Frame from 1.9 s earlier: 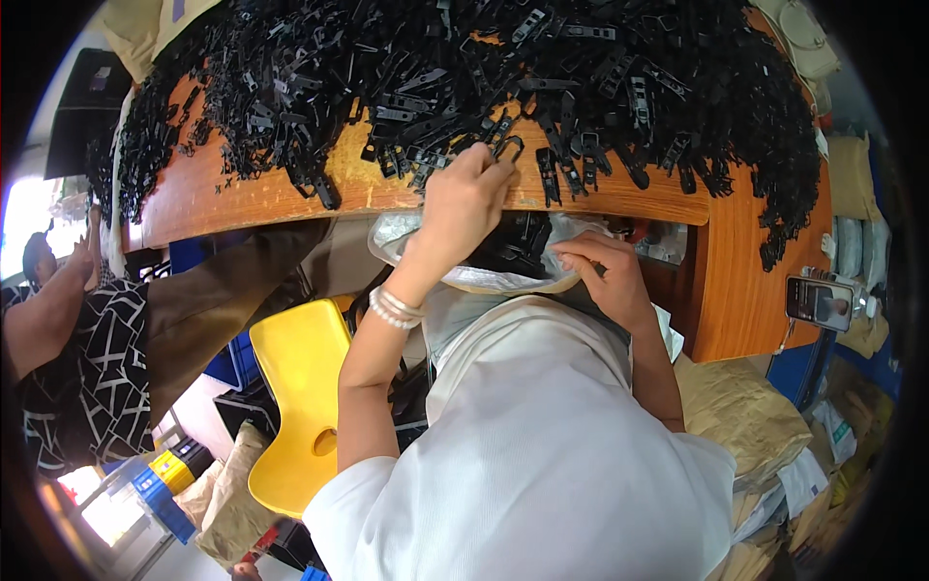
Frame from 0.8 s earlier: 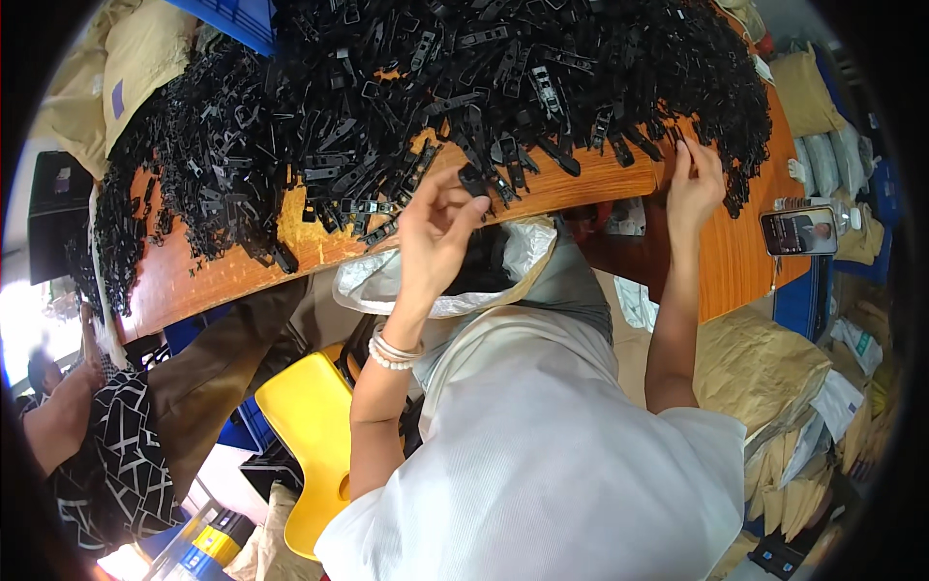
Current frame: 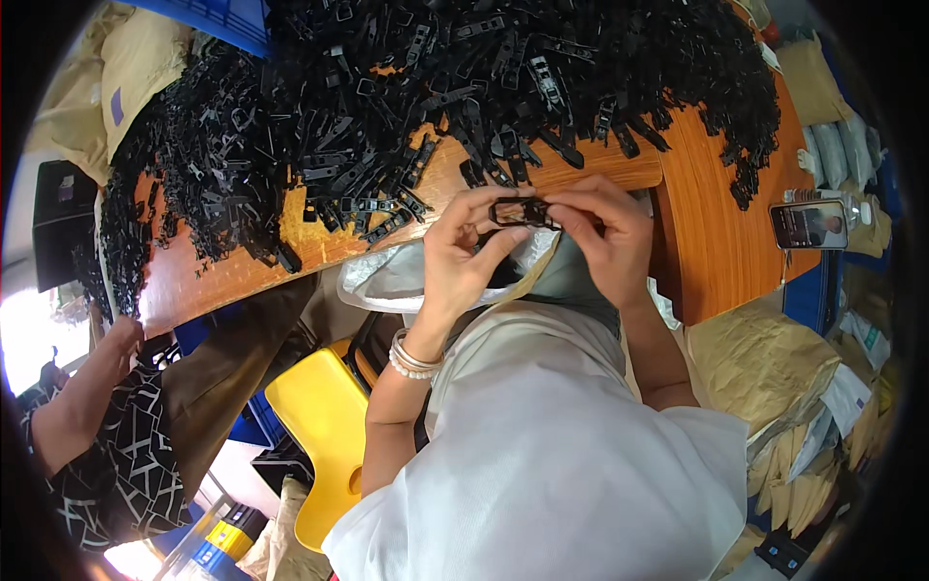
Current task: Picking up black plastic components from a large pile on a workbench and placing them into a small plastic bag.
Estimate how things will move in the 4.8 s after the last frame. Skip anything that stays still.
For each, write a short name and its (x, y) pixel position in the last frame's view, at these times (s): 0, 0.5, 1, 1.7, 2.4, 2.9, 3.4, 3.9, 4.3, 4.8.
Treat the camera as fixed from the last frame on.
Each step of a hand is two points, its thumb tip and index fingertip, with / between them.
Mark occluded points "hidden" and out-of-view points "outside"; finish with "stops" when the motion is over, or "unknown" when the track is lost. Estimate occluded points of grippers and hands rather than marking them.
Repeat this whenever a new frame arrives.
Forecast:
black plastic buckle frame: (520, 214) (511, 217) (548, 225) (519, 219) (524, 267) (565, 198) (522, 220) (515, 218) (500, 228) (535, 202)
small black plastic insert: (552, 218) (526, 213) hidden hidden hidden hidden hidden hidden hidden hidden
black plastic lever: (472, 174) (472, 174) (472, 174) (472, 174) (472, 174) (493, 190) (495, 215) (498, 214) hidden hidden
left hand: (519, 230)/(507, 187) (516, 240)/(505, 197) (533, 238)/(539, 205) (510, 231)/(524, 206) (503, 235)/(533, 252) (470, 197)/(472, 175) (481, 203)/(490, 234) (474, 195)/(488, 239) (519, 232)/(513, 244) (453, 145)/(455, 134)
right hand: (562, 207)/(557, 193) (537, 228)/(535, 212) (568, 222)/(554, 221) (593, 227)/(591, 215) (549, 272)/(539, 249) (586, 210)/(573, 204) (542, 226)/(541, 220) (539, 223)/(537, 221) (529, 236)/(530, 221) (555, 211)/(545, 194)

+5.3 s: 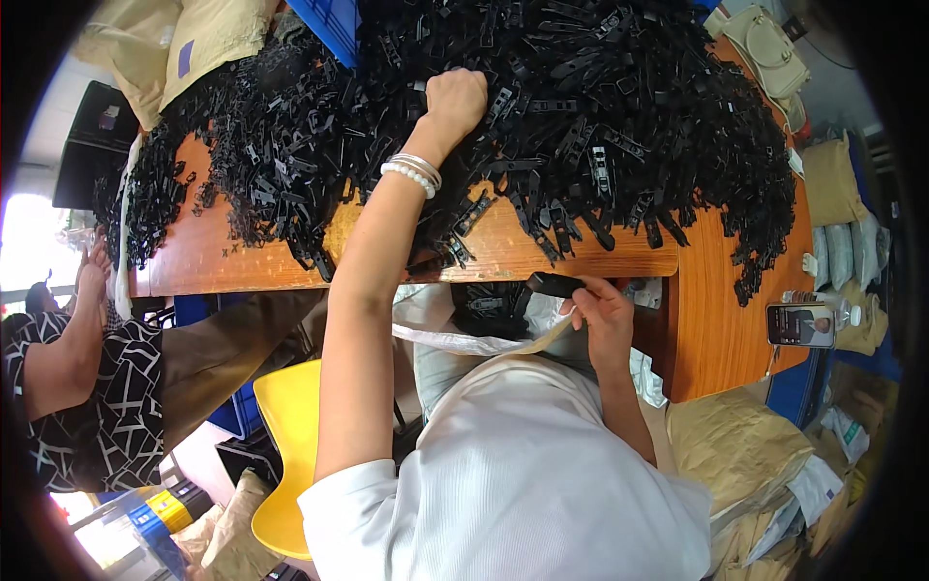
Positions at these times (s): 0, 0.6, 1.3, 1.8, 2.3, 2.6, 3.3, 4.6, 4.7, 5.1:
white-lined brown paper bag: (479, 317) (479, 317) (479, 317) (479, 317) (479, 317) (480, 310) (466, 318) hidden hidden (399, 406)
black plastic buckle frame: (556, 285) (534, 273) (535, 256) (529, 284) (504, 297) hidden hidden hidden hidden hidden
long black plastic cover: hidden (460, 90) (535, 231) (523, 263) (508, 284) hidden hidden hidden hidden hidden
left hand: (474, 91)/(470, 88) (452, 90)/(448, 89) (508, 234)/(521, 225) (520, 301)/(518, 257) (503, 310)/(502, 272) (475, 324)/(472, 312) (477, 355)/(481, 350) (364, 61)/(376, 52) (346, 47)/(360, 37) (280, 58)/(295, 44)
right hand: (577, 291)/(571, 278) (555, 281)/(549, 268) (561, 266)/(561, 241) (553, 280)/(553, 246) (557, 286)/(547, 263) (692, 314)/(675, 305) (576, 327)/(575, 326) (557, 177)/(554, 176) (557, 180)/(555, 179) (565, 228)/(562, 226)

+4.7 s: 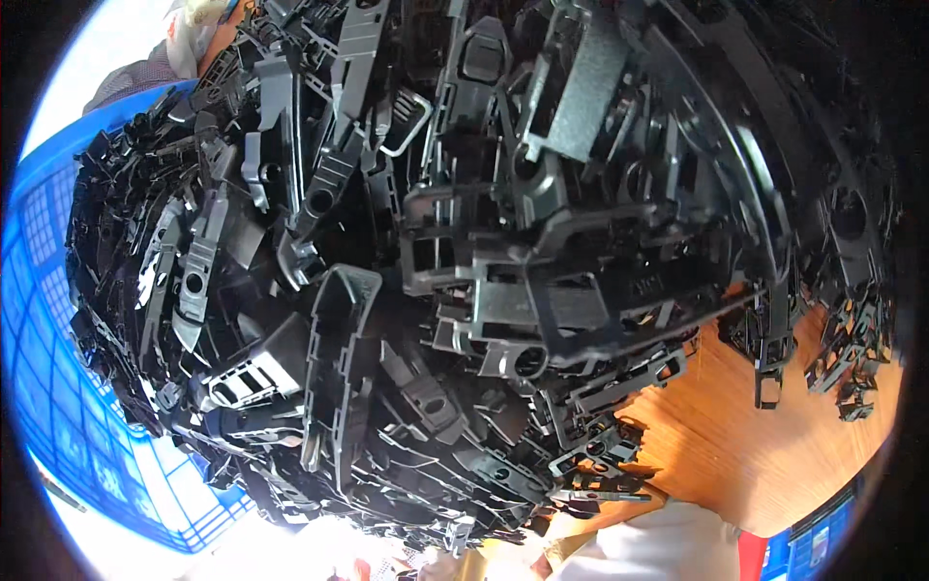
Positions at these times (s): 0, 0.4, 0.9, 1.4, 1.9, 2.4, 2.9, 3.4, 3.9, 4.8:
white-lined brown paper bag: hidden (590, 513) (552, 491) (545, 500) (528, 542) (518, 552) stops
small black plastic insert: hidden hidden (694, 304) (692, 344) (626, 432) (509, 535) (494, 505) (500, 505) (499, 506) (491, 564)
black plastic buckle frame: hidden hidden hidden hidden hidden (403, 520) (403, 520) (407, 509) (393, 523) (484, 571)
left hand: (291, 418)/(284, 407) (288, 440)/(280, 429) (524, 516)/(519, 504) (572, 535)/(572, 521) (586, 542)/(584, 530) (525, 536)/(498, 531) (446, 526)/(438, 526) (408, 505)/(398, 504) (407, 518)/(401, 521) (506, 566)/(477, 558)
right hand: (530, 189)/(528, 186) (590, 224)/(588, 220) (694, 304)/(690, 295) (695, 341)/(698, 334) (546, 528)/(539, 523) (512, 537)/(496, 529) (509, 508)/(505, 508) (512, 508)/(509, 507) (514, 508)/(509, 510) (510, 567)/(494, 571)

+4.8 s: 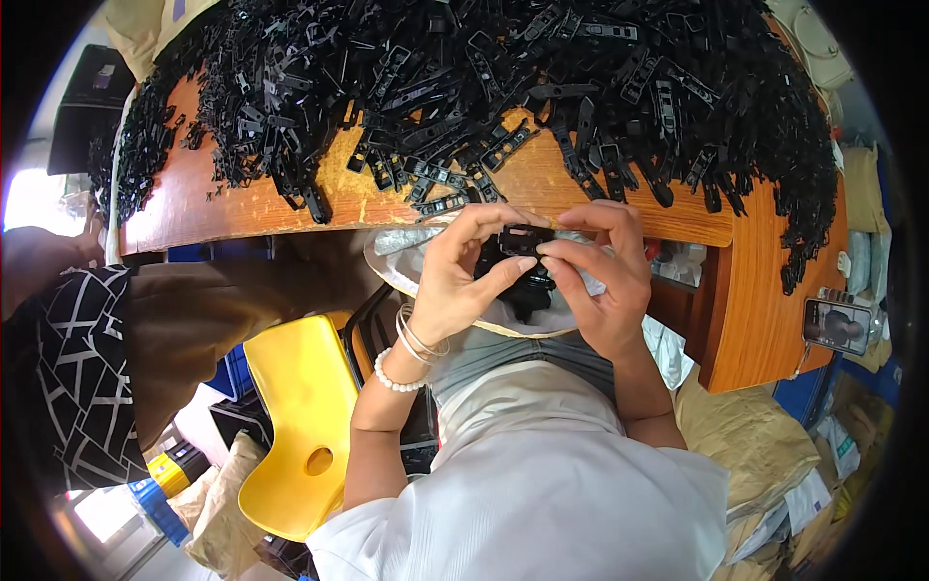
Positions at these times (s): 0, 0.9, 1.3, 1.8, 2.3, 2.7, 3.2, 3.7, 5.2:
black plastic buckle frame: (523, 241) (535, 242) (533, 233) (552, 230) (549, 248) (537, 256) (542, 258) (551, 244) hidden
black plastic lever: hidden (472, 210) (526, 218) hidden hidden hidden hidden hidden hidden
long black plastic cover: hidden hidden hidden hidden hidden hidden (499, 136) (555, 212) hidden
left hand: (531, 264)/(524, 216) (441, 213)/(439, 209) (511, 231)/(515, 241) (548, 227)/(538, 218) (479, 3)/outside (521, 7)/(519, 10) (501, 111)/(486, 103) (547, 209)/(548, 205) (339, 112)/(341, 102)
right hand: (555, 260)/(551, 245) (555, 258)/(560, 244) (548, 252)/(560, 248) (572, 249)/(574, 224) (574, 265)/(572, 243) (560, 272)/(558, 250) (565, 273)/(569, 245) (569, 267)/(576, 237) (564, 281)/(559, 269)

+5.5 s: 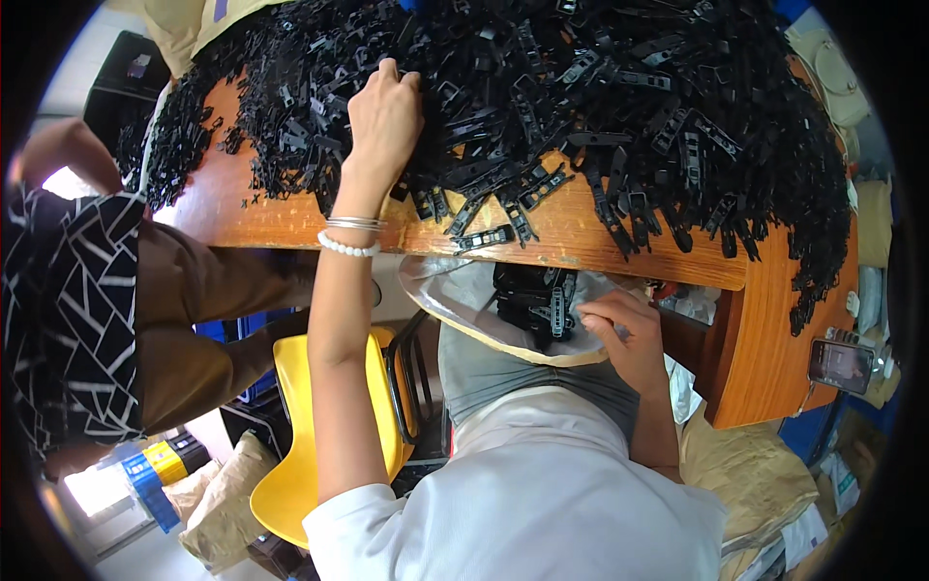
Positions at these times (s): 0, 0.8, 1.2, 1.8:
black plastic buckle piece: hidden hidden (472, 79) (580, 136)
left hand: (411, 91)/(414, 79) (427, 74)/(426, 64) (482, 78)/(483, 70) (558, 129)/(553, 133)
right hand: (592, 321)/(586, 308) (605, 320)/(600, 309) (601, 242)/(593, 225) (562, 210)/(569, 180)

